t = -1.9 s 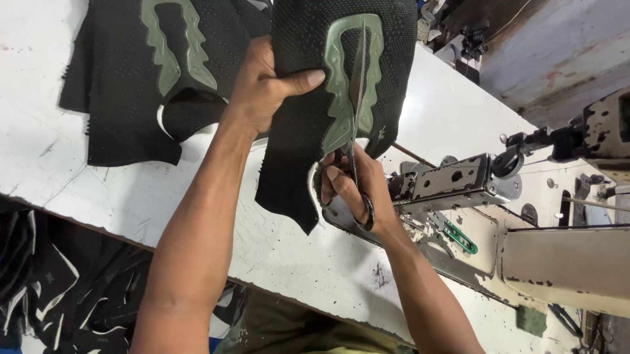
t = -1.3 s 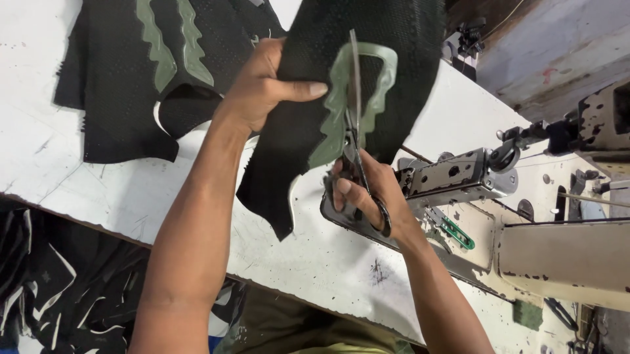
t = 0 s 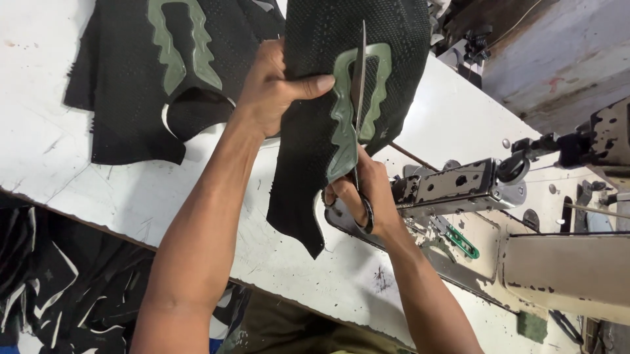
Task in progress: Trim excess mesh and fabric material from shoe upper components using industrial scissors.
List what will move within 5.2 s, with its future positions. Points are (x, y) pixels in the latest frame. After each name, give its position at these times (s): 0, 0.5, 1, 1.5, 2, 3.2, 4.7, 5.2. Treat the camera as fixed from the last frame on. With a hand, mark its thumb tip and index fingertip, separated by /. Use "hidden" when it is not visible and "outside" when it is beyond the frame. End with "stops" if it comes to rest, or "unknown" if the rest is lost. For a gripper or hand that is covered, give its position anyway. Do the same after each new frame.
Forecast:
large metal scissors: (357, 148) (358, 154) (361, 133) (354, 108) (345, 56) (344, 62) (369, 99) (362, 89)
black mesh shoe upper with green trim: (346, 103) (350, 110) (347, 109) (334, 104) (341, 84) (341, 93) (389, 112) (389, 107)
left hand: (332, 85)/(330, 72) (332, 93)/(331, 79) (336, 93)/(333, 80) (320, 78)/(319, 52) (318, 90)/(319, 50) (311, 65)/(309, 55) (318, 94)/(324, 50) (306, 92)/(317, 49)
right hand: (340, 180)/(327, 144) (339, 183)/(338, 171) (341, 168)/(333, 142) (335, 169)/(337, 117) (332, 162)/(334, 164) (335, 160)/(326, 164) (336, 164)/(335, 173) (343, 157)/(348, 168)

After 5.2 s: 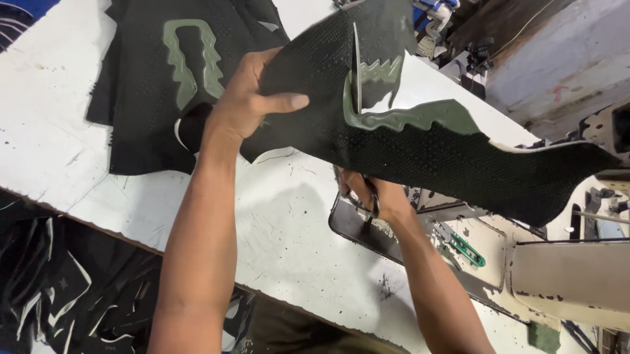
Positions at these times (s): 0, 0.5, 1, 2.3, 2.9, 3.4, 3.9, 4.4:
large metal scissors: (358, 101) (342, 112) (348, 99) (340, 82) (335, 83) (345, 87) (352, 100) (347, 103)
black mesh shoe upper with green trim: (384, 118) (369, 120) (372, 109) (332, 81) (332, 79) (333, 85) (342, 91) (337, 91)
left hand: (303, 107)/(313, 65) (318, 114)/(324, 85) (325, 100)/(323, 84) (315, 81)/(312, 68) (311, 78)/(306, 69) (324, 82)/(323, 78) (333, 93)/(327, 88) (323, 87)/(317, 77)
right hand: (343, 166)/(348, 177) (322, 179)/(323, 184) (326, 169)/(326, 172) (307, 151)/(303, 163) (316, 160)/(316, 170) (324, 171)/(326, 167) (329, 171)/(330, 157) (325, 174)/(328, 152)

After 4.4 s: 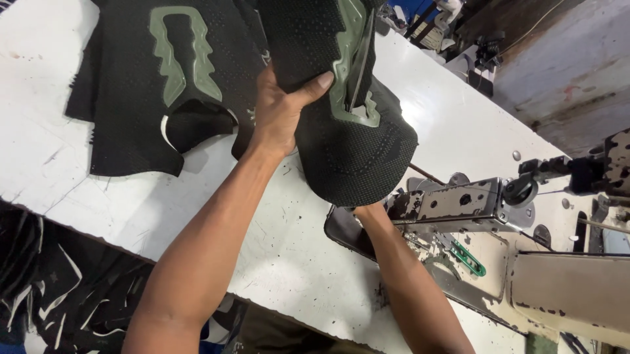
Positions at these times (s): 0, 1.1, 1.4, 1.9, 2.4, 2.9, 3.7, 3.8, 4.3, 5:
large metal scissors: (353, 98) (356, 104) (359, 107) (350, 114) (355, 108) (352, 108) (353, 114) (358, 204) (417, 265) (398, 181)
black mesh shoe upper with green trim: (345, 88) (346, 91) (348, 96) (340, 98) (348, 102) (348, 101) (340, 90) (327, 69) (332, 118) (343, 145)
left hand: (329, 83)/(322, 72) (332, 86)/(330, 74) (333, 89)/(331, 77) (322, 85)/(318, 66) (330, 88)/(316, 71) (327, 90)/(316, 73) (315, 74)/(292, 48) (299, 56)/(281, 30) (318, 94)/(336, 62) (341, 124)/(350, 80)
right hand: (327, 173)/(331, 150) (340, 173)/(342, 152) (342, 175)/(343, 155) (354, 193)/(354, 178) (362, 194)/(360, 182) (378, 200)/(374, 190) (361, 181)/(354, 180) (364, 193)/(354, 190) (411, 303)/(399, 282) (389, 215)/(375, 200)

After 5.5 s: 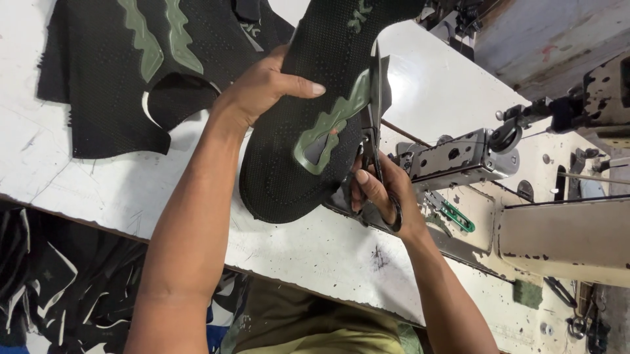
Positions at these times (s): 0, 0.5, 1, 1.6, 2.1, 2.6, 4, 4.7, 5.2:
large metal scissors: (373, 146) (369, 143) (366, 154) (352, 179) (363, 189) (357, 185) (351, 164) (376, 171) (361, 143)
black mesh shoe upper with green trim: (320, 116) (320, 110) (304, 70) (332, 60) hidden hidden hidden hidden hidden
black mesh shoe upper with green trim: (157, 44) (157, 44) (157, 44) (157, 44) (157, 44) (155, 44) (322, 22) (305, 1) (320, 12)
left hand: (315, 92)/(327, 57) (317, 92)/(328, 58) (291, 53)/(291, 32) (318, 42)/(304, 26) (178, 8)/outside (166, 76)/(63, 21) (320, 52)/(318, 32) (304, 41)/(312, 36) (311, 60)/(315, 37)
right hand: (358, 171)/(354, 172) (352, 172)/(352, 177) (357, 161)/(351, 173) (335, 204)/(326, 200) (350, 210)/(338, 214) (342, 204)/(333, 208) (335, 193)/(327, 194) (372, 202)/(352, 191) (350, 154)/(331, 145)

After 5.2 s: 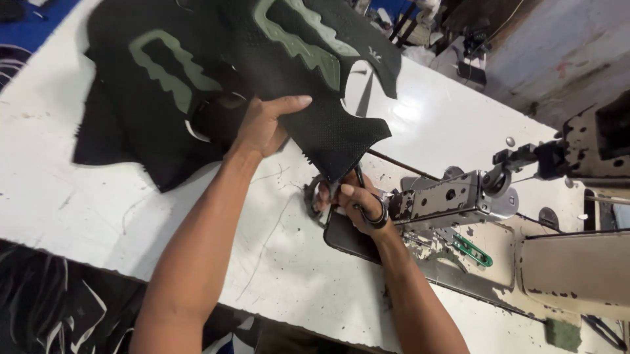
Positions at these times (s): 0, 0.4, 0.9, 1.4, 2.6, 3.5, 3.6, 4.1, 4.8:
large metal scissors: (356, 175) (361, 165) (349, 120) (354, 116) (362, 126) (365, 118) (361, 127) (354, 139) (357, 150)
black mesh shoe upper with green trim: (310, 54) (320, 72) (315, 78) (324, 78) (329, 75) (327, 69) (326, 64) (317, 74) (325, 91)
left hand: (303, 100)/(307, 77) (304, 103)/(305, 94) (306, 111)/(308, 83) (314, 113)/(318, 90) (325, 123)/(326, 102) (319, 118)/(325, 103) (312, 100)/(317, 98) (303, 95)/(304, 79) (310, 123)/(312, 101)
right hand: (346, 187)/(328, 176) (347, 193)/(328, 176) (341, 191)/(326, 183) (352, 195)/(330, 192) (341, 187)/(325, 187) (341, 182)/(334, 190) (345, 182)/(339, 191) (340, 184)/(340, 186) (346, 185)/(334, 162)

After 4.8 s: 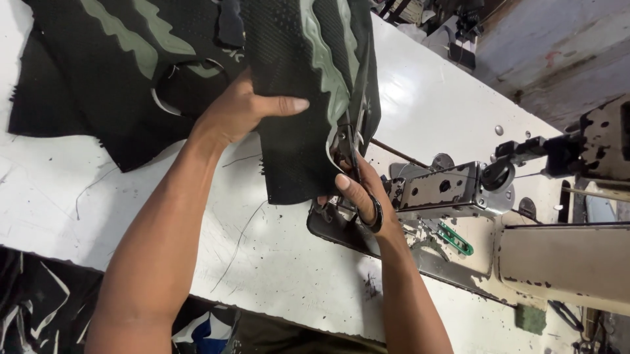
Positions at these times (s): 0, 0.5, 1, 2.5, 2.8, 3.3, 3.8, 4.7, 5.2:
large metal scissors: (351, 140) (347, 140) (341, 143) (337, 144) (337, 144) (338, 144) (334, 148) (338, 143) (339, 144)
black mesh shoe upper with green trim: (320, 74) (324, 79) (315, 74) (318, 89) (320, 89) (324, 93) (331, 107) (329, 104) (326, 106)
left hand: (302, 108)/(305, 84) (300, 108)/(305, 84) (288, 90)/(291, 70) (287, 98)/(285, 58) (290, 99)/(292, 64) (296, 106)/(295, 87) (296, 114)/(300, 65) (303, 113)/(302, 64) (314, 105)/(312, 65)
right hand: (338, 177)/(326, 151) (338, 176)/(328, 166) (332, 181)/(328, 181) (322, 186)/(327, 184) (321, 183)/(326, 184) (325, 182)/(330, 183) (323, 200)/(321, 175) (319, 181)/(321, 173) (311, 182)/(312, 172)

